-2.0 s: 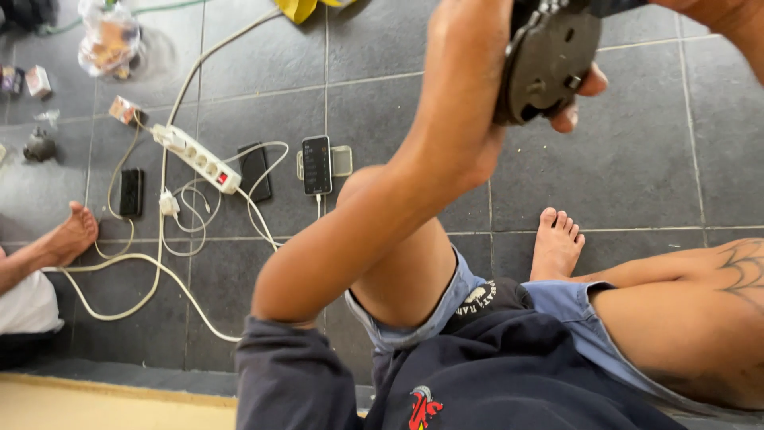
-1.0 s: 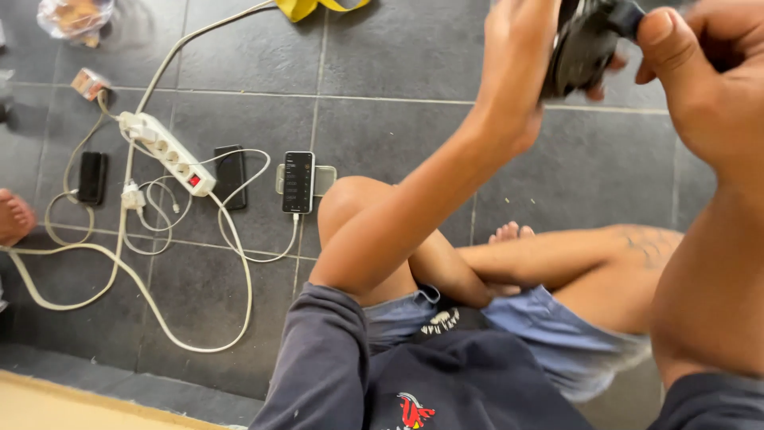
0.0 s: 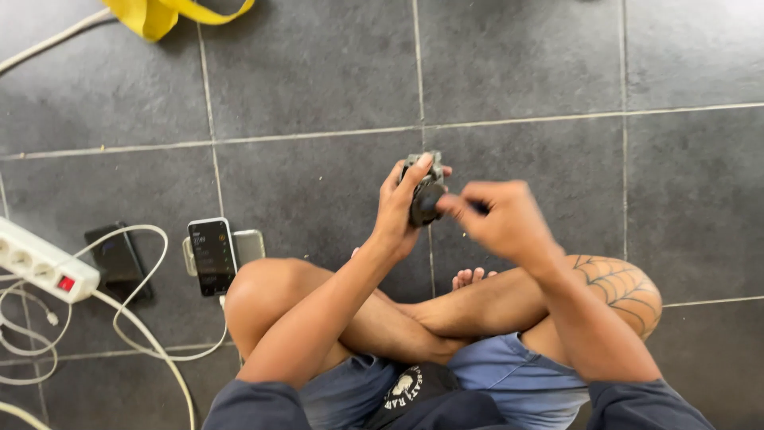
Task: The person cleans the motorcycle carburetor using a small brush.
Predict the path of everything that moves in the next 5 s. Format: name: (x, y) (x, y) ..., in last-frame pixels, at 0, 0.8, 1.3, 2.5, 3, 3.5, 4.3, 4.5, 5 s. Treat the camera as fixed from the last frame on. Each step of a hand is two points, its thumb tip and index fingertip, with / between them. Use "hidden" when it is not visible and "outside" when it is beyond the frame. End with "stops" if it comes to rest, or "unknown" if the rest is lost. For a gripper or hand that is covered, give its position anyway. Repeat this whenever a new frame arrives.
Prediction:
gray and black metal carburetor part: (426, 191) (499, 171) (475, 177) (436, 161) (441, 161) (441, 164) (439, 170) stops
small blue brush: (472, 207) hidden hidden (470, 195) (461, 219) (463, 207) (470, 204) stops
left hand: (427, 158)/(429, 171) (454, 141)/(484, 138) (480, 150)/(478, 154) (433, 175)/(422, 168) (443, 164)/(427, 163) (449, 156)/(419, 152) (249, 222)/(210, 236) (256, 221)/(214, 235) (255, 221)/(212, 235)
right hand: (443, 200)/(466, 219) (460, 208)/(479, 150) (454, 194)/(468, 173) (467, 207)/(464, 183) (457, 210)/(458, 191) (458, 206)/(458, 183) (461, 199)/(458, 182) (464, 199)/(460, 181) (469, 200)/(466, 183)

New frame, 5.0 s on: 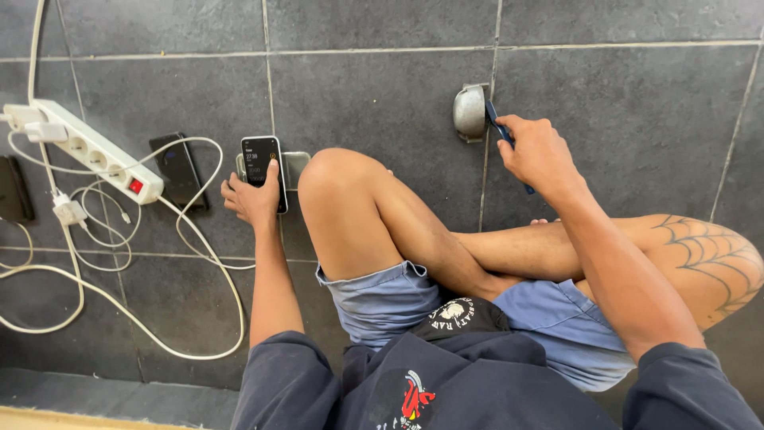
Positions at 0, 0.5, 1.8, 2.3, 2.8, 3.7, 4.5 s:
small blue brush: (509, 143) (504, 121) (504, 127) (517, 116) (511, 122) stops
left hand: (277, 163)/(234, 177) (266, 163)/(235, 176) (250, 161)/(232, 174) (253, 162)/(232, 176) (256, 162)/(233, 174) (265, 173)/(238, 177) (245, 188)/(239, 178)
right hand: (505, 144)/(502, 125) (499, 126)/(491, 113) (500, 130)/(487, 118) (516, 121)/(505, 105) (512, 126)/(500, 110) stops

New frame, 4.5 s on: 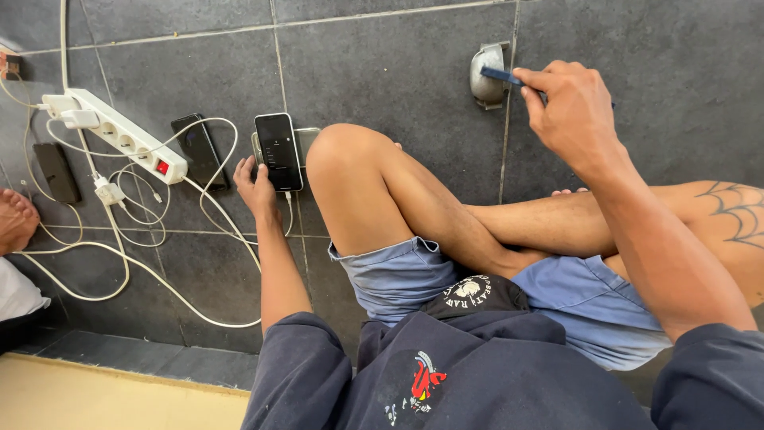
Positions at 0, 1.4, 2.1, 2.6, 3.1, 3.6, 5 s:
left hand: (261, 166)/(254, 156) (267, 175)/(253, 159) (267, 178)/(253, 160) (244, 163)/(245, 159) (264, 185)/(253, 167) stops

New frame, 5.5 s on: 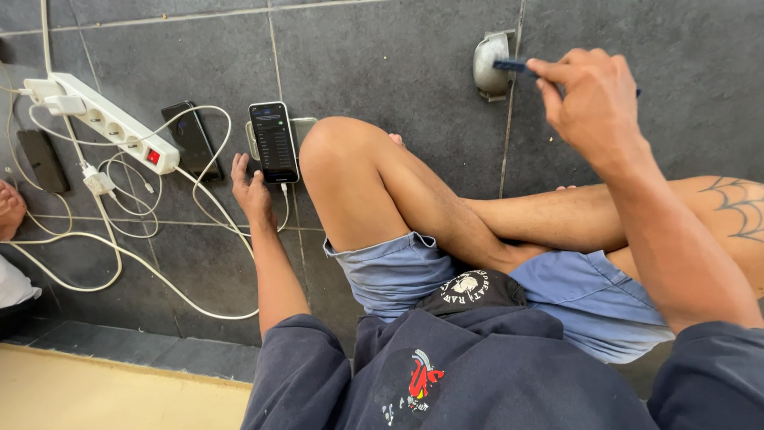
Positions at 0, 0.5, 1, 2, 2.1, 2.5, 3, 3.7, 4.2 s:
small blue brush: (544, 73) (540, 79) (548, 71) (541, 91) (547, 79) (544, 79) (545, 85) (545, 82) (549, 78)
left hand: (256, 173)/(246, 154) (258, 173)/(248, 154) (257, 172)/(247, 154) (244, 136)/(245, 141) (239, 140)/(242, 140) (252, 133)/(262, 145) (274, 121)/(240, 144) (273, 119)/(248, 145) (260, 118)/(244, 144)
right hand: (544, 81)/(530, 65) (536, 85)/(523, 68) (545, 80)/(531, 64) (537, 99)/(525, 89) (546, 86)/(529, 73) (539, 88)/(525, 71) (543, 89)/(530, 73) (544, 87)/(529, 68) (546, 82)/(533, 65)

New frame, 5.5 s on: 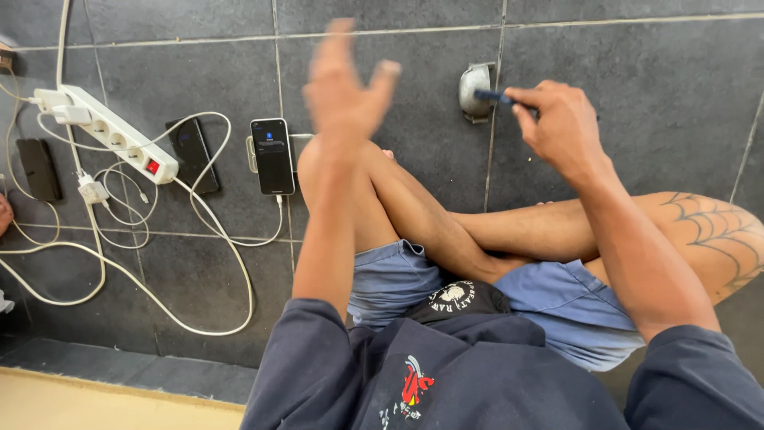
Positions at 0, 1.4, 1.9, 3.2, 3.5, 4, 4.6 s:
gray and black metal carburetor part: (476, 92) (492, 113) (490, 113) (483, 111) stops
small blue brush: (521, 104) (510, 147) (507, 125) (503, 137) (505, 140) stops
left hand: (389, 65)/(349, 23) (487, 139)/(483, 85) (492, 136)/(483, 79) (266, 172)/(238, 104) (264, 185)/(246, 119) (257, 136)/(242, 107) (491, 138)/(492, 66)
right hand: (519, 108)/(508, 91) (501, 144)/(504, 135) (501, 127)/(503, 112) (503, 139)/(501, 127) stops

